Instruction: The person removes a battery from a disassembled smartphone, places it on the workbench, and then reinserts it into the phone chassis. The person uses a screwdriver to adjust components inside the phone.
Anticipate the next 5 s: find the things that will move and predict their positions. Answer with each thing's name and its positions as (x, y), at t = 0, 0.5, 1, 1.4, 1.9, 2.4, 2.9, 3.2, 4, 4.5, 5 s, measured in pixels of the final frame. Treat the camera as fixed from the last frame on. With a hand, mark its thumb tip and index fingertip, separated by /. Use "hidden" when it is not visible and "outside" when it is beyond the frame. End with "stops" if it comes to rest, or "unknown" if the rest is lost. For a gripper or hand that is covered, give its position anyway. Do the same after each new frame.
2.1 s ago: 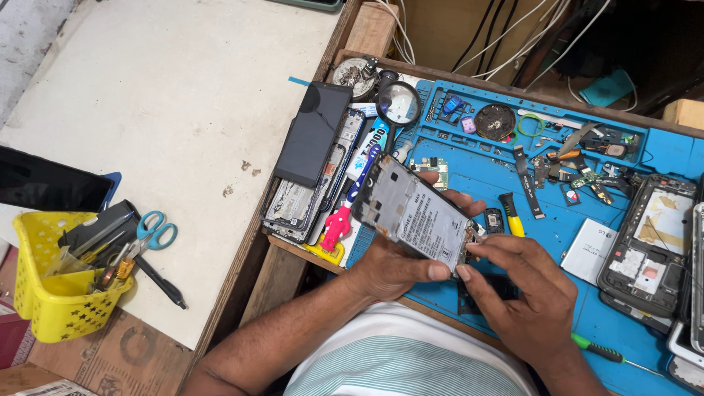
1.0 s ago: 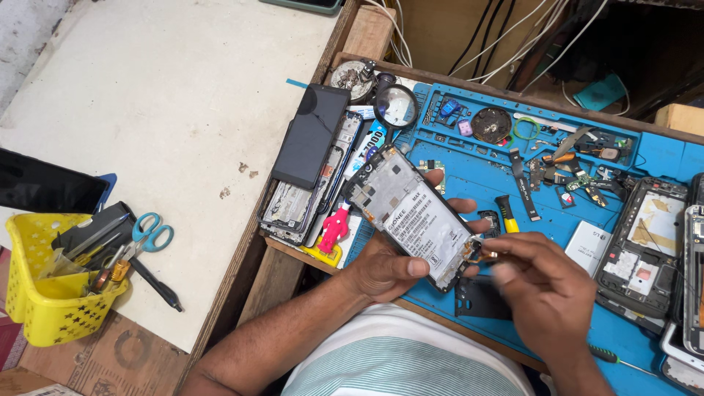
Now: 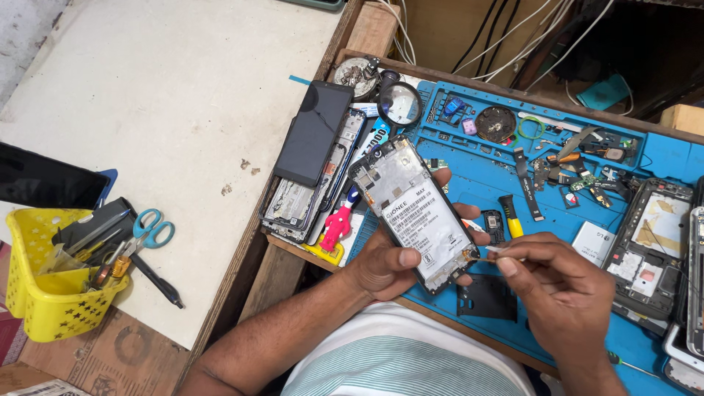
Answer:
disassembled Gionee phone chassis: (414, 213) (414, 223) (417, 223) (412, 214) (401, 199) (408, 198) (421, 199) (417, 203) (412, 214) stops
left hand: (417, 257)/(443, 178) (432, 284)/(446, 190) (424, 274)/(451, 189) (410, 253)/(445, 181) (363, 214)/(442, 175) (372, 211)/(448, 174) (388, 202)/(457, 179) (403, 222)/(453, 178) (426, 258)/(444, 188) (413, 238)/(442, 187) (403, 227)/(444, 187)
right hand: (509, 265)/(505, 252) (480, 272)/(491, 251) (507, 268)/(506, 260) (508, 265)/(503, 255) (519, 251)/(525, 239) (554, 235)/(566, 228) (561, 235)/(569, 229) (499, 265)/(507, 245) (491, 254)/(492, 257) (497, 256)/(495, 252) (494, 259)/(494, 254)

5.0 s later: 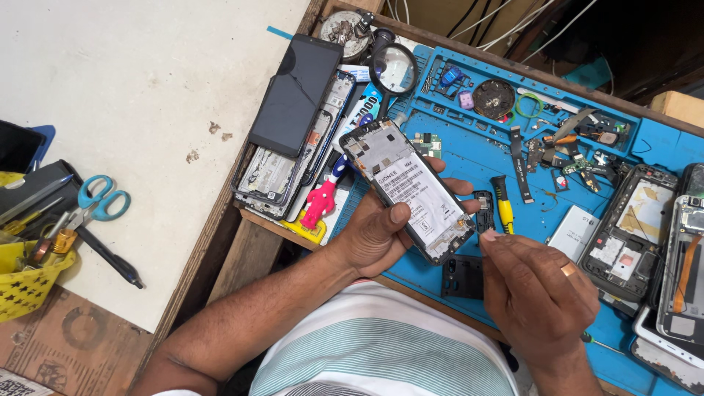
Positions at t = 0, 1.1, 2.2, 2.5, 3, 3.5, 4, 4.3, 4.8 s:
disassembled Gionee phone chassis: (407, 190) (408, 193) (429, 183) (428, 181) (427, 180) (449, 190) (440, 184) (431, 178) (431, 181)
left hand: (399, 208)/(440, 165) (401, 211)/(439, 166) (372, 192)/(459, 181) (366, 181)/(458, 175) (369, 176)/(461, 184) (407, 193)/(465, 200) (396, 169)/(465, 188) (383, 162)/(465, 179) (383, 167)/(463, 181)
right hand: (487, 242)/(489, 238) (477, 242)/(486, 233) (475, 249)/(475, 234) (469, 248)/(473, 242) (466, 249)/(465, 246) (463, 252)/(458, 239) (464, 255)/(461, 238) (469, 251)/(472, 237) (463, 251)/(464, 240)

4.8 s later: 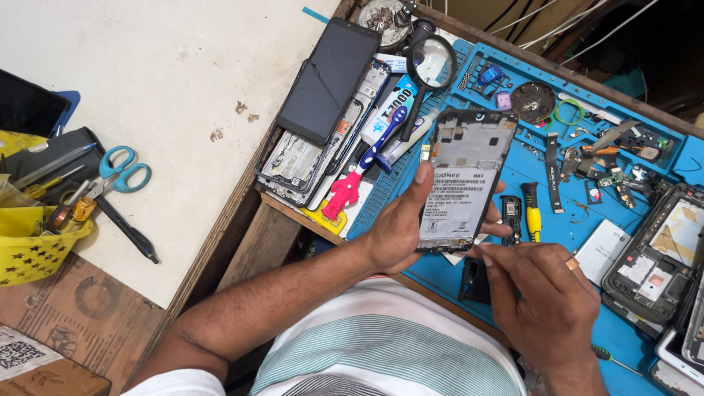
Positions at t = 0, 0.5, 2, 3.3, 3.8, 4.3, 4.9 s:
disassembled Gionee phone chassis: (464, 181) (470, 187) (450, 177) (453, 191) (456, 195) (461, 197) (445, 182)
left hand: (418, 163)/(496, 184) (428, 179)/(495, 194) (408, 143)/(488, 184) (437, 171)/(483, 178) (437, 166)/(492, 186) (438, 165)/(499, 193) (416, 148)/(487, 168)
right hand: (488, 256)/(492, 245) (486, 254)/(485, 244) (482, 260)/(480, 244) (478, 265)/(476, 248) (483, 259)/(479, 244) (480, 265)/(476, 250) (496, 260)/(499, 248)

